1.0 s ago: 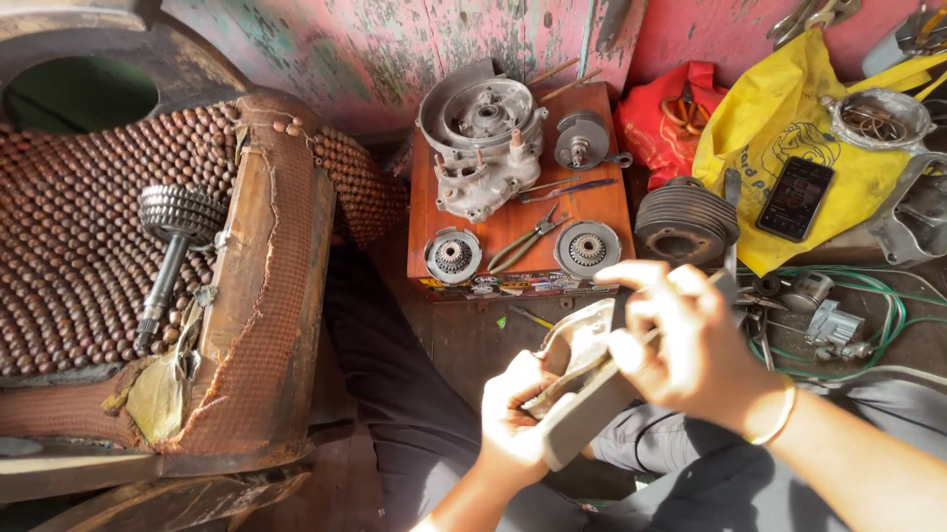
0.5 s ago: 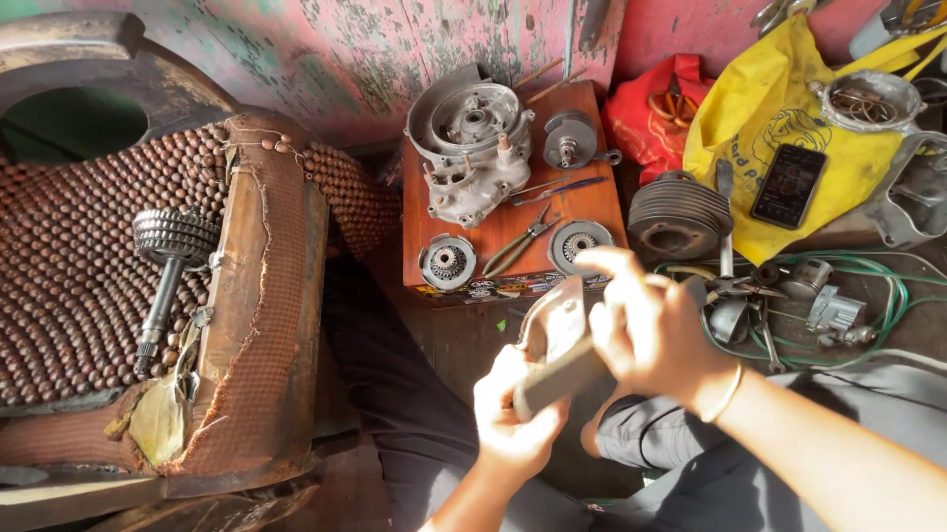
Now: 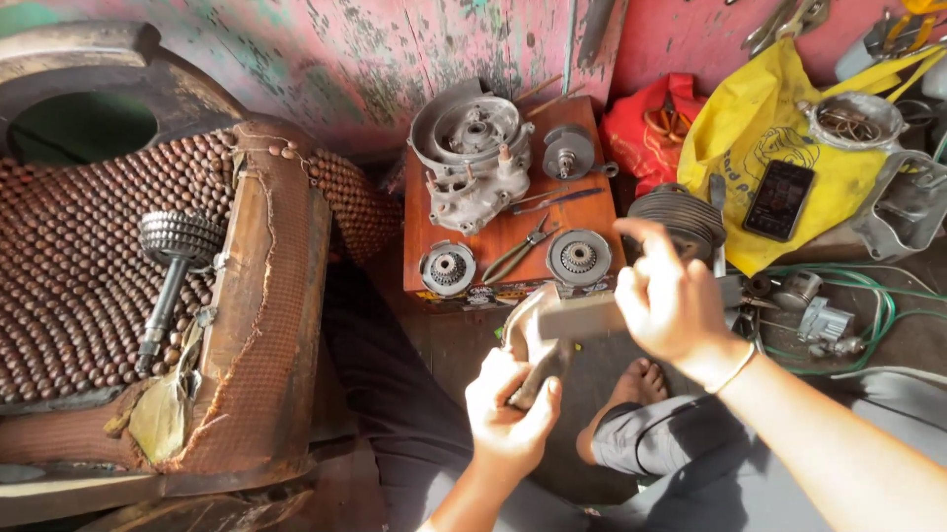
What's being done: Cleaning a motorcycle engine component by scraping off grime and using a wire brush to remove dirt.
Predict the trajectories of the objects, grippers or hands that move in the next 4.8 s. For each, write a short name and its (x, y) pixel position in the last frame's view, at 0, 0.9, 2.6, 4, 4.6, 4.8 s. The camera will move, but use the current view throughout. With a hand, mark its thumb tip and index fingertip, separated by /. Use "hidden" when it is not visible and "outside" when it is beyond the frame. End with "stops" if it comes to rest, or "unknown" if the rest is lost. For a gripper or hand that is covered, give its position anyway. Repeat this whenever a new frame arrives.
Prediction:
grimy metal engine cover: (533, 350) (532, 375) hidden (462, 341) (541, 357) (526, 337)
wooden-handled wire brush: (614, 312) (613, 323) (624, 309) (634, 323) (627, 332) (665, 273)
right hand: (634, 273)/(623, 223) (608, 291)/(606, 247) (630, 273)/(624, 250) (636, 283)/(623, 241) (638, 295)/(638, 221) (689, 246)/(701, 200)

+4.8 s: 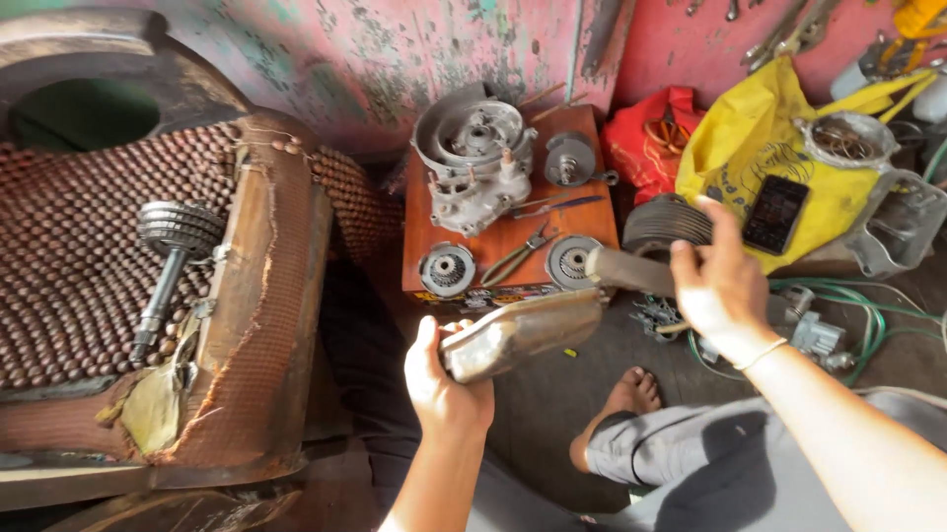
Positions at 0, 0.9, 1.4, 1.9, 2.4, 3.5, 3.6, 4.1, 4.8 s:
grimy metal engine cover: (521, 335) (557, 362) (531, 343) (540, 355) (537, 356) (513, 358) (515, 345) (539, 356) (538, 356)
wooden-handled wire brush: (658, 276) (639, 296) (587, 305) (580, 277) (554, 313) (563, 301) (545, 351) (590, 302) (572, 324)
left hand: (425, 326)/(445, 336) (556, 414)/(530, 406) (542, 386)/(521, 390) (548, 409)/(525, 391) (545, 408)/(522, 393) (522, 399)/(508, 384) (523, 398)/(504, 385) (551, 399)/(523, 376) (549, 391)/(525, 377)
right hand: (683, 251)/(696, 206) (644, 253)/(635, 250) (609, 343)/(596, 285) (589, 326)/(583, 282) (575, 345)/(566, 304) (579, 352)/(561, 312) (577, 378)/(552, 337) (608, 354)/(592, 315) (603, 373)/(585, 327)

